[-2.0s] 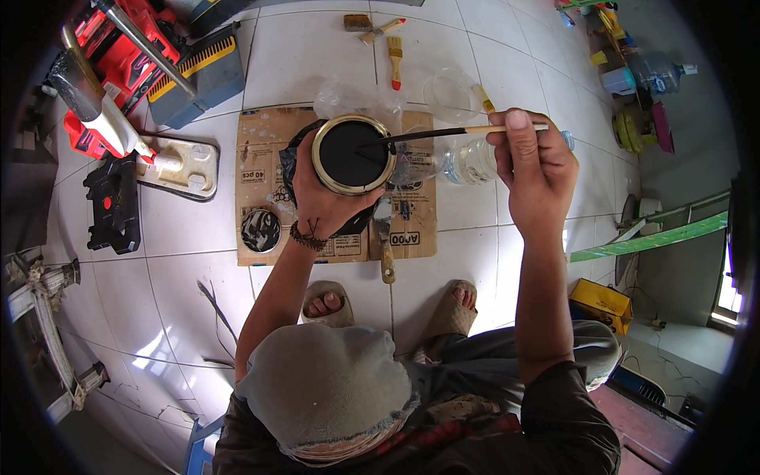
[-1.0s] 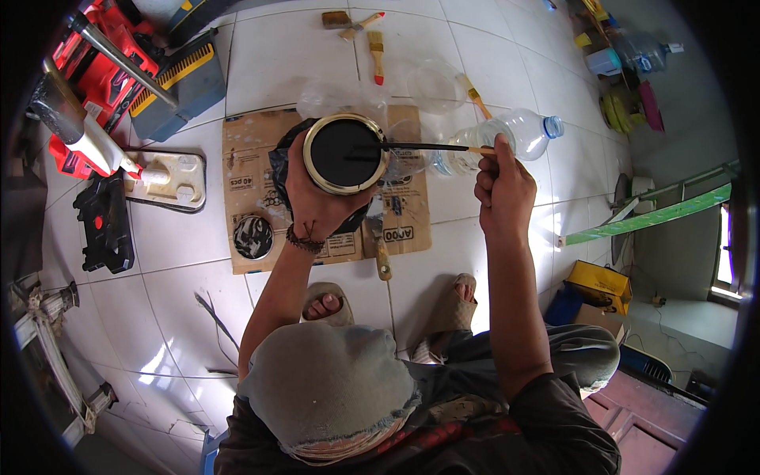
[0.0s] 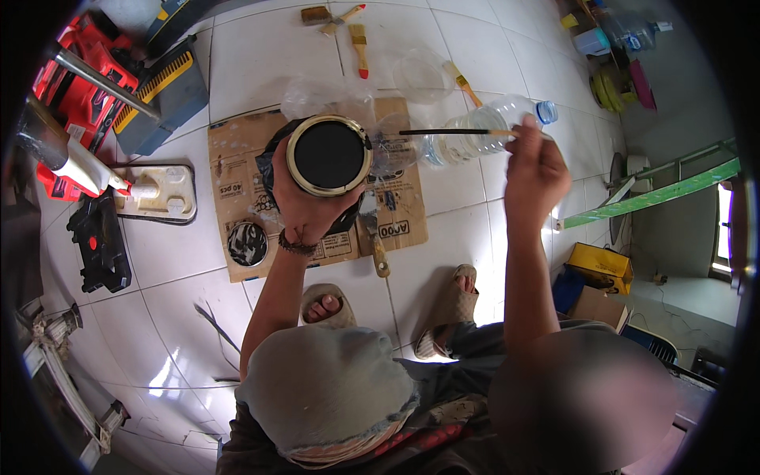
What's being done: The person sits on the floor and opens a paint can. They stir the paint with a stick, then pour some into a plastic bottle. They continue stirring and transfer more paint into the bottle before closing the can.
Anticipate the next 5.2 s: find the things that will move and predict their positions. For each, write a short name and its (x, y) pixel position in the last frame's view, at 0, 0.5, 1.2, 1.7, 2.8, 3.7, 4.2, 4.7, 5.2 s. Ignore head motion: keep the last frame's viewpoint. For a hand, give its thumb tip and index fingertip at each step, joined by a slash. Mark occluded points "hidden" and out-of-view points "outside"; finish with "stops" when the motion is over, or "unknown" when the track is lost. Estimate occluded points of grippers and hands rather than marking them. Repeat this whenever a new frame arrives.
open can of black paint: (329, 156) (320, 163) (333, 143) (334, 148) (340, 145) (330, 143) (331, 139) (311, 137) (290, 121)
wooden stirring stick: (461, 132) (415, 134) (428, 144) stops
cut-off clear plastic bottle cup: (394, 147) (394, 147) (394, 147) (394, 147) (401, 145) (401, 148) (399, 147) (386, 140) (379, 130)
left hand: (361, 186)/(297, 133) (351, 194)/(283, 141) (370, 182)/(303, 115) (369, 187)/(303, 118) (370, 186)/(309, 113) (354, 182)/(296, 109) (340, 179)/(293, 99) (334, 184)/(284, 98) (324, 180)/(264, 91)
right hand: (522, 118)/(507, 135) (422, 114)/(429, 117) (422, 126)/(434, 104) (402, 186)/(393, 110) (395, 177)/(407, 112) (404, 177)/(405, 109) (395, 180)/(398, 110) (387, 174)/(391, 105) (380, 165)/(389, 93)

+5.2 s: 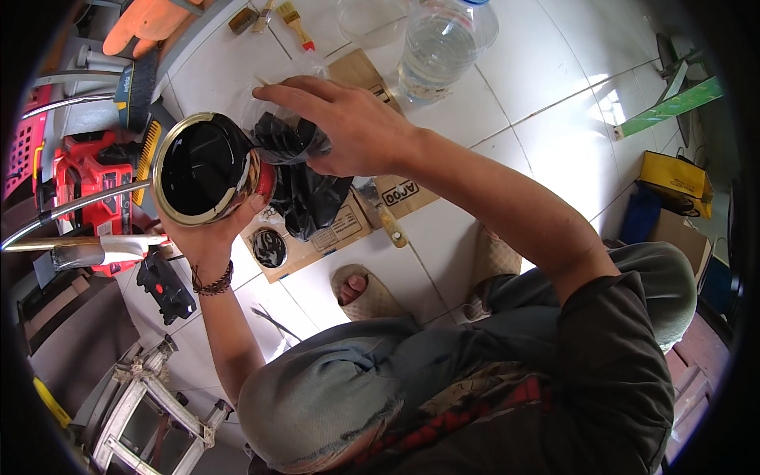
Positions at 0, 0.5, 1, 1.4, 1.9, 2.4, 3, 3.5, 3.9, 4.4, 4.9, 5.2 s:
open can of black paint: (205, 169) (204, 163) (211, 154) (213, 153) (222, 151) (226, 148) (231, 146) (241, 150) (246, 154) (242, 158) (240, 174) (252, 175)
cut-off clear plastic bottle cup: (286, 126) (285, 121) (293, 120) (295, 118) (302, 116) (308, 114) (313, 112) (321, 111) (326, 110) (323, 116) (351, 115) (365, 116)
left hand: (257, 200)/(180, 156) (254, 192)/(175, 149) (258, 186)/(177, 137) (258, 186)/(179, 136) (264, 183)/(183, 132) (268, 181)/(186, 129) (273, 180)/(190, 128) (289, 177)/(208, 137) (295, 174)/(213, 142) (290, 171)/(210, 152) (287, 192)/(215, 163) (295, 195)/(228, 165)
right hand: (315, 153)/(261, 93) (315, 149)/(258, 82) (321, 145)/(267, 74) (321, 145)/(269, 75) (326, 145)/(277, 73) (331, 144)/(284, 70) (338, 141)/(291, 70) (346, 145)/(299, 69) (343, 147)/(305, 69) (350, 148)/(326, 34) (373, 145)/(372, 42) (381, 146)/(382, 56)

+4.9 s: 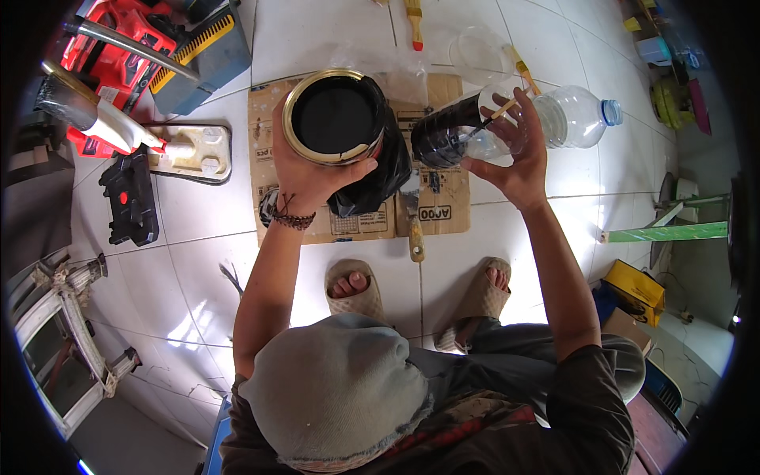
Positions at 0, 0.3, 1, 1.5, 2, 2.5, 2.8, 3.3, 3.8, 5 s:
open can of black paint: (334, 116) (331, 125) (311, 135) (329, 139) (337, 145) (331, 143) (334, 143) (336, 145) (325, 140) (304, 137)
left hand: (375, 163)/(308, 89) (365, 168)/(309, 101) (344, 179)/(294, 114) (360, 179)/(302, 111) (363, 184)/(306, 113) (360, 182)/(303, 112) (361, 183)/(303, 114) (366, 181)/(309, 118) (363, 183)/(308, 113) (338, 198)/(291, 108)
right hand: (465, 164)/(513, 88) (460, 167)/(503, 101) (453, 171)/(491, 110) (493, 177)/(442, 108) (508, 165)/(448, 125) (500, 166)/(457, 134) (487, 144)/(465, 105) (456, 176)/(469, 146) (404, 190)/(423, 132) (361, 226)/(368, 117)

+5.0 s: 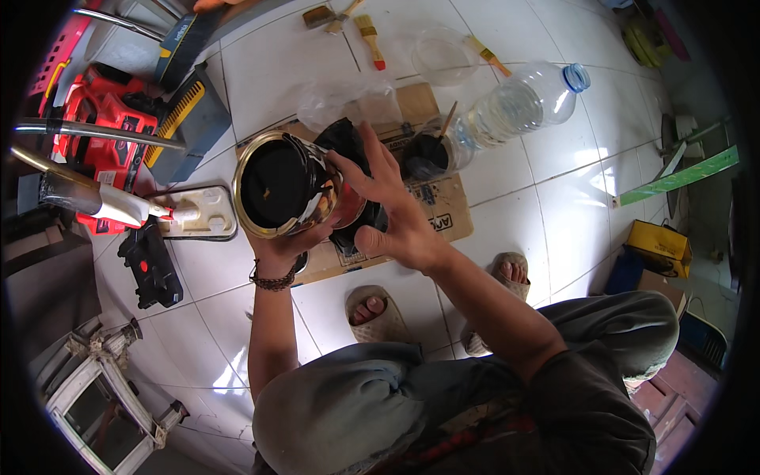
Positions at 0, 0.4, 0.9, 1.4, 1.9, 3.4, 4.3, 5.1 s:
open can of black paint: (285, 184) (289, 173) (288, 174) (296, 176) (295, 173) (282, 185) (287, 180) (300, 160)
left hand: (327, 232)/(268, 161) (340, 205)/(272, 159) (346, 193)/(259, 165) (347, 199)/(252, 166) (340, 193)/(251, 168) (336, 216)/(245, 167) (333, 212)/(249, 161) (343, 186)/(267, 153)
right hand: (345, 257)/(332, 154) (321, 223)/(333, 148) (378, 152)/(308, 130) (342, 259)/(315, 171) (326, 279)/(315, 189) (350, 64)/(292, 115) (271, 172)/(282, 131) (293, 126)/(265, 108)

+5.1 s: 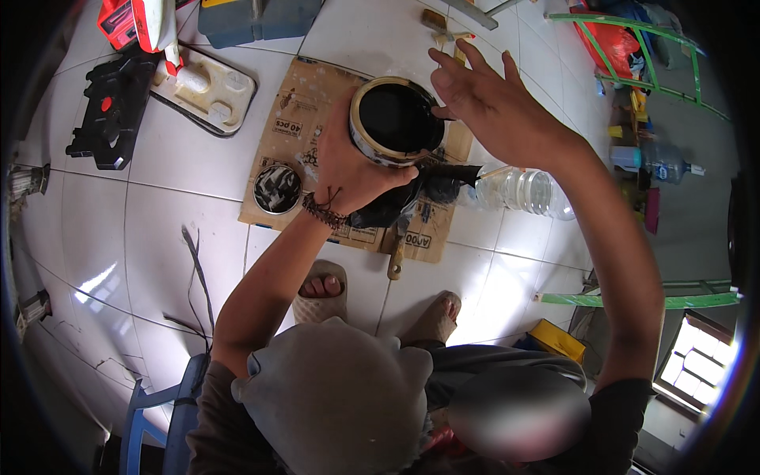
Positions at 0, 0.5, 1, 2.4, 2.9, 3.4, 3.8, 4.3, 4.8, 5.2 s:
open can of black paint: (395, 120) (390, 110) (390, 115) (390, 115) (385, 112) (382, 108) (388, 116) stops
left hand: (410, 166)/(372, 90) (409, 155)/(359, 80) (405, 156)/(359, 84) (407, 156)/(358, 89) (403, 147)/(352, 88) (399, 141)/(350, 85) (401, 148)/(356, 88) (403, 149)/(355, 86) (399, 153)/(356, 88) (398, 154)/(349, 89)
right hand: (446, 98)/(425, 62) (425, 76)/(429, 47) (420, 143)/(417, 135) (428, 101)/(438, 104) (433, 95)/(436, 80) (381, 162)/(398, 120) (389, 205)/(411, 143) (400, 201)/(412, 147) (414, 171)/(436, 131) (422, 141)/(433, 98)

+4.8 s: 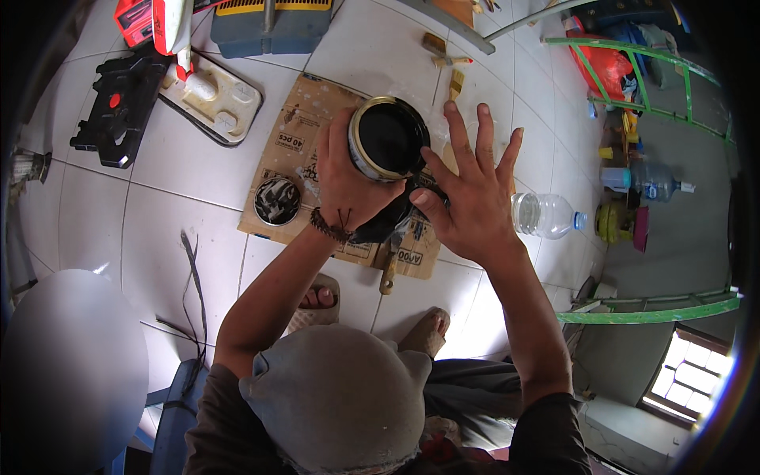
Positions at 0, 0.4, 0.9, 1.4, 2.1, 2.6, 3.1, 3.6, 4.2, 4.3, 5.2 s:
open can of black paint: (388, 139) (385, 139) (385, 142) (386, 140) (388, 142) (352, 112) (303, 109) (316, 130) (320, 124) stops
left hand: (397, 172)/(360, 109) (396, 173)/(354, 109) (395, 177)/(354, 114) (394, 173)/(349, 113) (399, 171)/(358, 114) (383, 157)/(328, 85) (319, 134)/(282, 87) (336, 169)/(283, 107) (287, 172)/(255, 117) (264, 185)/(242, 135) (273, 230)/(263, 176)
right hand: (411, 191)/(432, 153) (420, 162)/(432, 122) (399, 153)/(412, 113) (400, 187)/(428, 152) (371, 227)/(397, 175) (597, 217)/(544, 160) (604, 239)/(573, 190) (537, 215)/(495, 181) (500, 190)/(446, 168) (497, 192)/(446, 171) (411, 218)/(382, 191)

